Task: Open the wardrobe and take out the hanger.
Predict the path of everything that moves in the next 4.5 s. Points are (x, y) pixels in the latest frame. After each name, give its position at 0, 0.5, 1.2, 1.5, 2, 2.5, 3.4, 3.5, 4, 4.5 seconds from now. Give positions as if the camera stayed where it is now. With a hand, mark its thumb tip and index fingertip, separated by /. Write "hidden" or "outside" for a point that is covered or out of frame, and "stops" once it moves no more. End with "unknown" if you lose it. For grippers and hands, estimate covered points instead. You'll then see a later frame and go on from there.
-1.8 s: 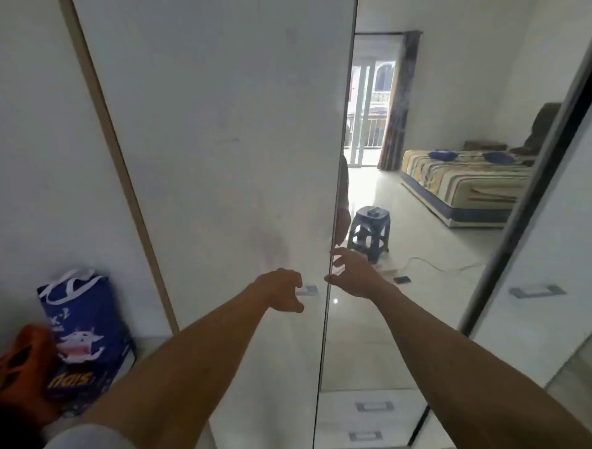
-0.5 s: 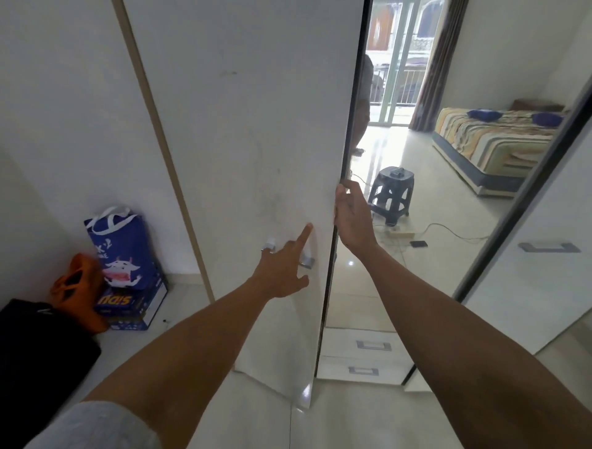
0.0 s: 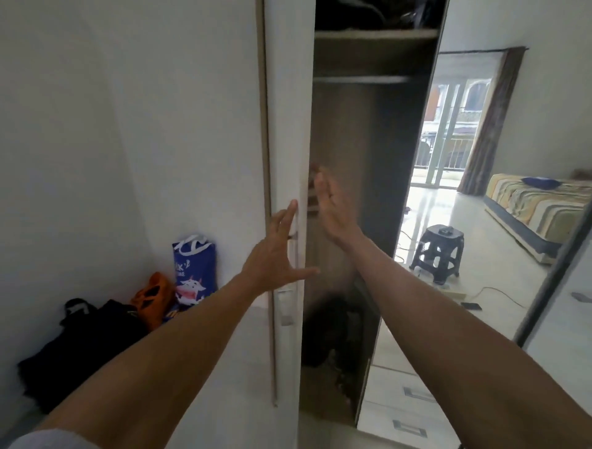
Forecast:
white wardrobe door: (289, 213) (221, 184) (199, 168) (188, 156) (218, 96) stops
blue plastic hanger: hidden (288, 116) (288, 116) (288, 116) (288, 116) (288, 116) (295, 110) (296, 109) (311, 115) (316, 125)
left hand: (325, 267)/(297, 201) (198, 218)/(165, 141) (192, 191)/(186, 122) (256, 152)/(257, 94) (302, 123)/(299, 95) (297, 127)/(294, 101) (291, 126)/(294, 95) (291, 124)/(296, 93) (300, 124)/(304, 101) (308, 133)/(308, 109)
right hand: (317, 178)/(310, 171) (195, 167)/(202, 143) (205, 182)/(207, 144) (261, 148)/(268, 115) (304, 131)/(312, 102) (292, 122)/(297, 100) (294, 129)/(299, 93) (295, 127)/(300, 92) (308, 132)/(314, 100) (314, 141)/(320, 107)

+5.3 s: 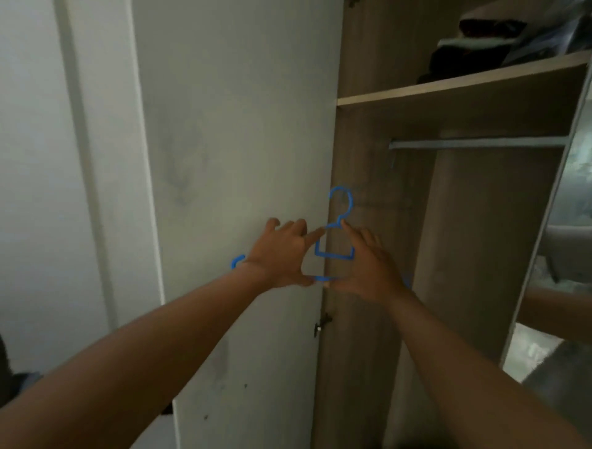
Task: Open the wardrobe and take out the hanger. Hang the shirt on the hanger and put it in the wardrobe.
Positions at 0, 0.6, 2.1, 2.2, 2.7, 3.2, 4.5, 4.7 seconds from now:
blue plastic hanger: (335, 252) (210, 285) outside outside outside outside outside outside
left hand: (317, 278)/(321, 223) (164, 339)/(165, 254) outside outside outside outside outside outside
right hand: (324, 284)/(343, 222) (183, 339)/(208, 247) outside outside outside outside outside outside

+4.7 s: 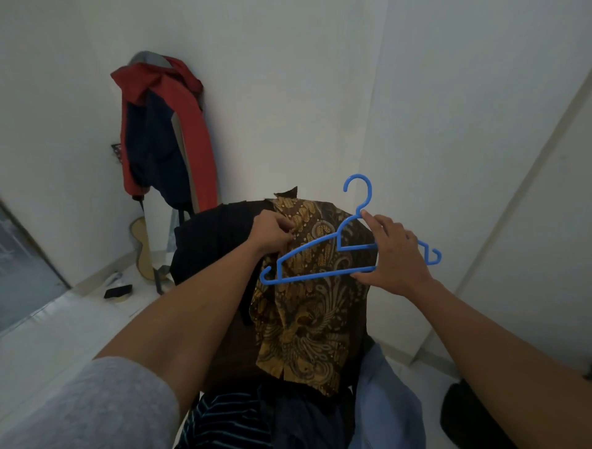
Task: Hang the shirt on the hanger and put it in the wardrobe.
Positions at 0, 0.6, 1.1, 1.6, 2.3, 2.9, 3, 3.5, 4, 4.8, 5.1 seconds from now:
blue plastic hanger: (354, 246) (345, 243) (348, 230) (367, 202) (401, 41) outside outside outside hidden outside outside
brown batik shirt: (312, 292) (313, 288) (315, 284) (314, 284) (296, 206) (228, 103) (204, 72) (50, 9) outside (131, 72) (134, 38)
left hand: (289, 237)/(291, 227) (270, 197)/(263, 202) (270, 204)/(276, 199) (274, 195)/(272, 173) (343, 19)/outside outside outside unknown
right hand: (350, 277)/(364, 215) (341, 271)/(354, 212) (343, 258)/(357, 199) (353, 232)/(383, 171) (363, 95)/outside outside outside outside outside outside outside

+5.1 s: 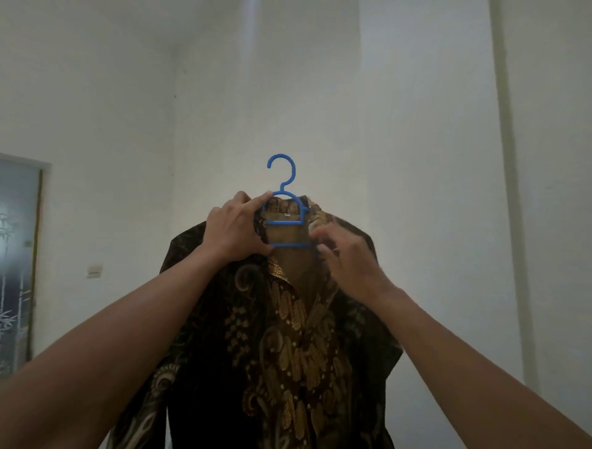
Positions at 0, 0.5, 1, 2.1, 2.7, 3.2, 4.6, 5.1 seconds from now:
blue plastic hanger: (284, 220) (303, 234) (305, 250) (309, 256) (290, 267) (337, 260) hidden hidden
brown batik shirt: (282, 338) (296, 346) (303, 356) (295, 358) (259, 377) (278, 416) hidden hidden
left hand: (278, 246)/(269, 190) (298, 260)/(286, 200) (284, 239)/(283, 228) (296, 263)/(293, 217) (279, 302)/(278, 227) (315, 300)/(308, 212) unknown
right hand: (321, 245)/(310, 236) (307, 222)/(301, 196) (307, 218)/(304, 217) (299, 225)/(314, 203) (290, 306)/(299, 229) (334, 302)/(338, 208) unknown

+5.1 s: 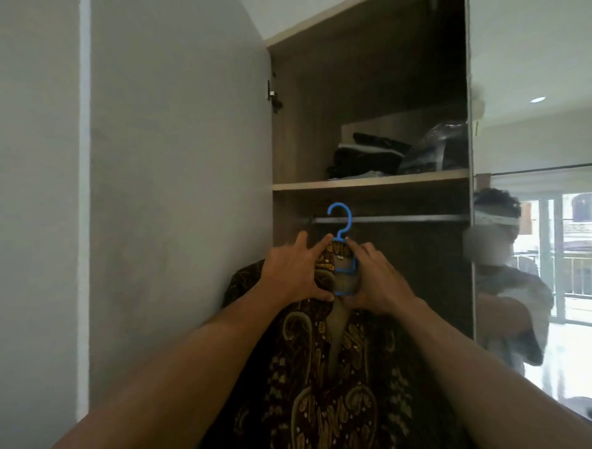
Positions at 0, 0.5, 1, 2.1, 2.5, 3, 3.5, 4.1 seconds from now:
blue plastic hanger: (340, 269) (351, 270) (362, 255) (386, 252) (387, 230) stops
brown batik shirt: (333, 370) (334, 337) (342, 316) (376, 330) (394, 328) stops
teal wire hanger: hidden hidden (320, 256) (320, 256) (320, 256) (322, 257) (333, 253) (337, 262)
left hand: (336, 295)/(329, 230) (335, 282)/(338, 243) (348, 265)/(351, 233) (359, 264)/(350, 238) (320, 272)/(316, 244) (306, 274)/(311, 242) (310, 272)/(322, 242) (314, 275)/(323, 248)
right hand: (340, 301)/(347, 236) (343, 289)/(354, 248) (357, 269)/(364, 236) (376, 248)/(381, 224) (325, 261)/(327, 242) (322, 269)/(318, 243) (333, 276)/(341, 232) (335, 289)/(337, 246)

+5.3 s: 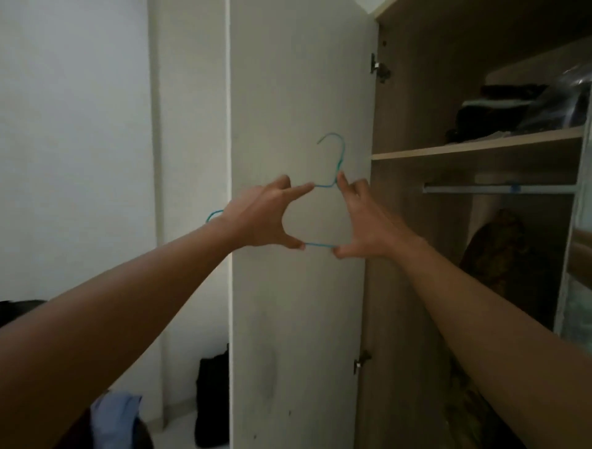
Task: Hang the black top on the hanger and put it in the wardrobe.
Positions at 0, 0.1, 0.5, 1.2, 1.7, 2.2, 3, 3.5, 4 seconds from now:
teal wire hanger: (324, 215) (288, 205) (64, 193) outside outside outside outside outside outside
black top: (18, 310) (18, 310) (18, 310) (18, 310) (18, 310) outside outside outside outside
left hand: (305, 250)/(311, 182) (268, 243)/(270, 168) (36, 243)/(26, 150) outside outside outside outside outside outside
right hand: (329, 255)/(338, 171) (294, 248)/(301, 157) (96, 242)/(75, 139) outside outside outside outside outside outside

